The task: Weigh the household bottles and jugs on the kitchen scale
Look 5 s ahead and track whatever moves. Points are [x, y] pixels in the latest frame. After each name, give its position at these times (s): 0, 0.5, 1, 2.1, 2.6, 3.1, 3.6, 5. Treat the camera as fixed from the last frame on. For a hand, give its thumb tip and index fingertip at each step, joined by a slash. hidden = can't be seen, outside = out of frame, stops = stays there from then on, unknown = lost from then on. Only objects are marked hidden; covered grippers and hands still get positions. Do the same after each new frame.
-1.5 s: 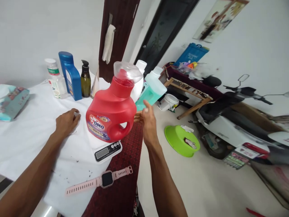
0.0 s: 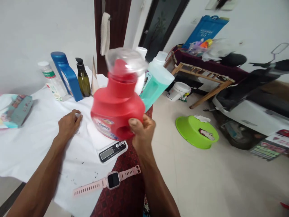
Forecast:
red OMO detergent jug: [118, 105] [162, 105] [153, 107] [157, 105] stops
beige squeeze tube: [95, 80] [95, 80] [95, 80] [95, 78] [116, 92] [117, 104] [113, 106] [113, 82]
left hand: [80, 115]/[79, 113] [81, 115]/[79, 113] [81, 117]/[79, 114] [80, 117]/[81, 115] [80, 118]/[81, 115] [80, 117]/[80, 115] [79, 117]/[79, 115] [119, 96]/[111, 88]
right hand: [131, 116]/[132, 123] [170, 109]/[169, 125] [164, 114]/[162, 117] [92, 82]/[94, 81] [104, 104]/[110, 106] [103, 121]/[110, 118] [142, 138]/[139, 151] [148, 139]/[134, 150]

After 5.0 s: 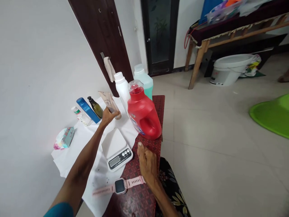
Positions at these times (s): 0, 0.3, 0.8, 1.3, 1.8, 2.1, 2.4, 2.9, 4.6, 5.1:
dark olive pump bottle: [96, 108] [96, 108] [96, 108] [97, 108] [99, 108] [101, 121] [106, 128] [122, 112] stops
left hand: [119, 113]/[113, 109] [122, 111]/[116, 108] [100, 109]/[88, 101] unknown

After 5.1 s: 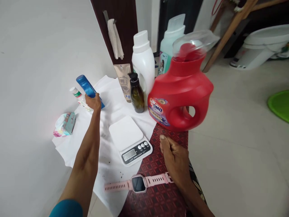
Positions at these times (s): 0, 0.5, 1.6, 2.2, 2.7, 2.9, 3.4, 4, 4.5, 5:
blue plastic bottle: [87, 103] [89, 119] [130, 138] [115, 123] [111, 86] [114, 82] stops
clear bottle with white cap and green label: [80, 99] [80, 99] [80, 99] [80, 99] [80, 99] [80, 99] [80, 99] [84, 104] [104, 116] [119, 119]

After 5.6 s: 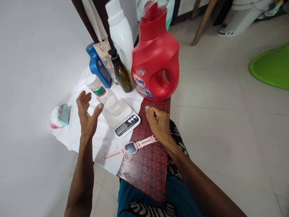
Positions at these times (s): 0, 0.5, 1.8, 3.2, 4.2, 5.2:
clear bottle with white cap and green label: [105, 96] [95, 76] [108, 79] stops
pack of wet wipes: [60, 116] [60, 116] [61, 115] [113, 110] [86, 88] [89, 89]
left hand: [102, 104]/[88, 92] [107, 85]/[98, 82] [68, 116]/[55, 116] [101, 111]/[83, 93] [87, 89]/[78, 90] [114, 81]/[104, 76]

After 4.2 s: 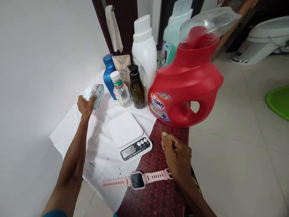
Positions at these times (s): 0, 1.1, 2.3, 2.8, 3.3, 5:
clear bottle with white cap and green label: [121, 90] [119, 90] [112, 117] [114, 116] [56, 119] [49, 114]
pack of wet wipes: [95, 95] [98, 99] [98, 99] [98, 99] [98, 99] [93, 104]
left hand: [95, 97]/[86, 96] [126, 94]/[116, 87] [124, 130]/[111, 112] [127, 130]/[113, 120] [67, 121]/[56, 124] [93, 107]/[86, 108]

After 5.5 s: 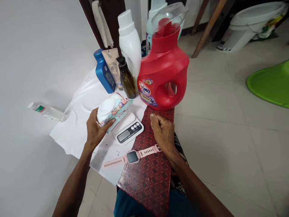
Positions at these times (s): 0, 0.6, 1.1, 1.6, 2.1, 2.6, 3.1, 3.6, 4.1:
blue plastic bottle: [104, 72] [104, 72] [104, 72] [104, 72] [104, 72] [104, 71] [82, 99] [95, 101] [111, 100]
pack of wet wipes: [114, 111] [117, 112] [103, 112] [68, 102] stops
left hand: [114, 119]/[103, 109] [115, 120]/[95, 101] [103, 116]/[96, 115] [72, 104]/[61, 103] [87, 91]/[71, 86] [108, 80]/[101, 78] [86, 104]/[79, 106] [97, 113]/[90, 108] [116, 114]/[105, 108]

